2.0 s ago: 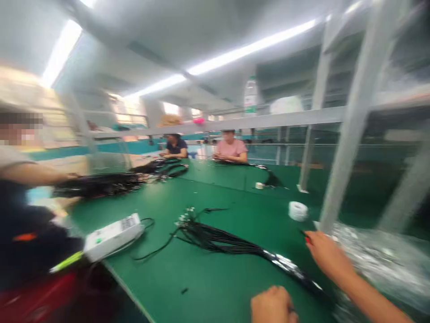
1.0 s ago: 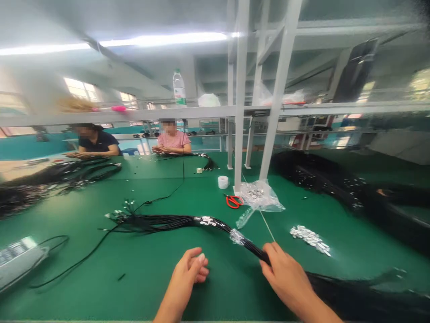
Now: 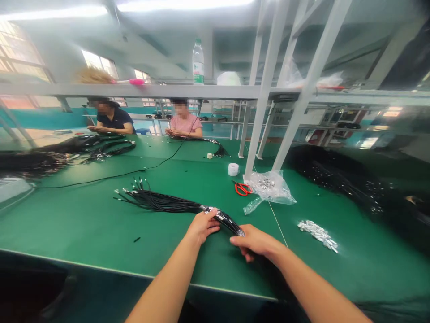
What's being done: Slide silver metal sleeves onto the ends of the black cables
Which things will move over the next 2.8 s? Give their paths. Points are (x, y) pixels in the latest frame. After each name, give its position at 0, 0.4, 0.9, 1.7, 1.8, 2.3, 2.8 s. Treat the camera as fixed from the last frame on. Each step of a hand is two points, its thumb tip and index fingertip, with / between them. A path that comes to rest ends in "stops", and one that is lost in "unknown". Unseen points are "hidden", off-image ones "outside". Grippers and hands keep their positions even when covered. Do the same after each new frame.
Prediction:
left hand: (216, 209)/(218, 211) (217, 209)/(219, 210) (217, 209)/(219, 211) (219, 213)/(218, 215) (227, 225)/(225, 222) (241, 239)/(245, 244) (231, 245)/(237, 245)
right hand: (229, 238)/(235, 242) (226, 231)/(233, 237) (239, 237)/(245, 245) (247, 228)/(246, 246) (248, 226)/(246, 244) (250, 246)/(249, 245) (244, 234)/(248, 243)

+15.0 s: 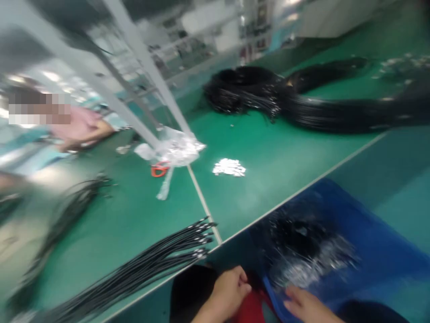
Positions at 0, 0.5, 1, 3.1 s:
black cable bundle with silver sleeves: (87, 298) outside (118, 266) (105, 288)
blue plastic crate: (336, 256) (292, 212) stops
left hand: (249, 291)/(247, 286) outside/(27, 318) (81, 263)/(66, 263) outside/(43, 316)
right hand: (284, 300)/(279, 300) (180, 290)/(166, 240) (207, 252)/(200, 227) unknown

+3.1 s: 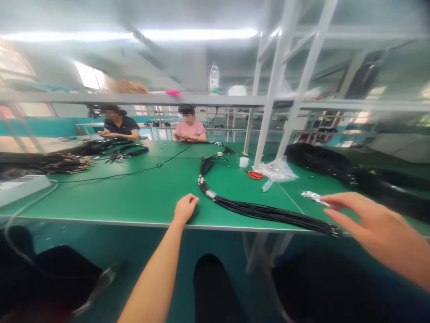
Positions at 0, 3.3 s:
black cable bundle with silver sleeves: (232, 205) (332, 70)
left hand: (200, 200)/(198, 198) (277, 131)/(277, 138)
right hand: (327, 203)/(321, 198) (367, 128)/(368, 137)

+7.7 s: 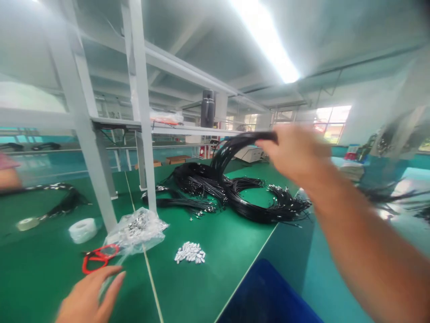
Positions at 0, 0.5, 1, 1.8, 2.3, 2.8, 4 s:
black cable bundle: (239, 144) (223, 257) (242, 280) hidden hidden hidden hidden
right hand: (258, 142)/(272, 144) outside/(245, 315) (289, 254)/(283, 249) unknown

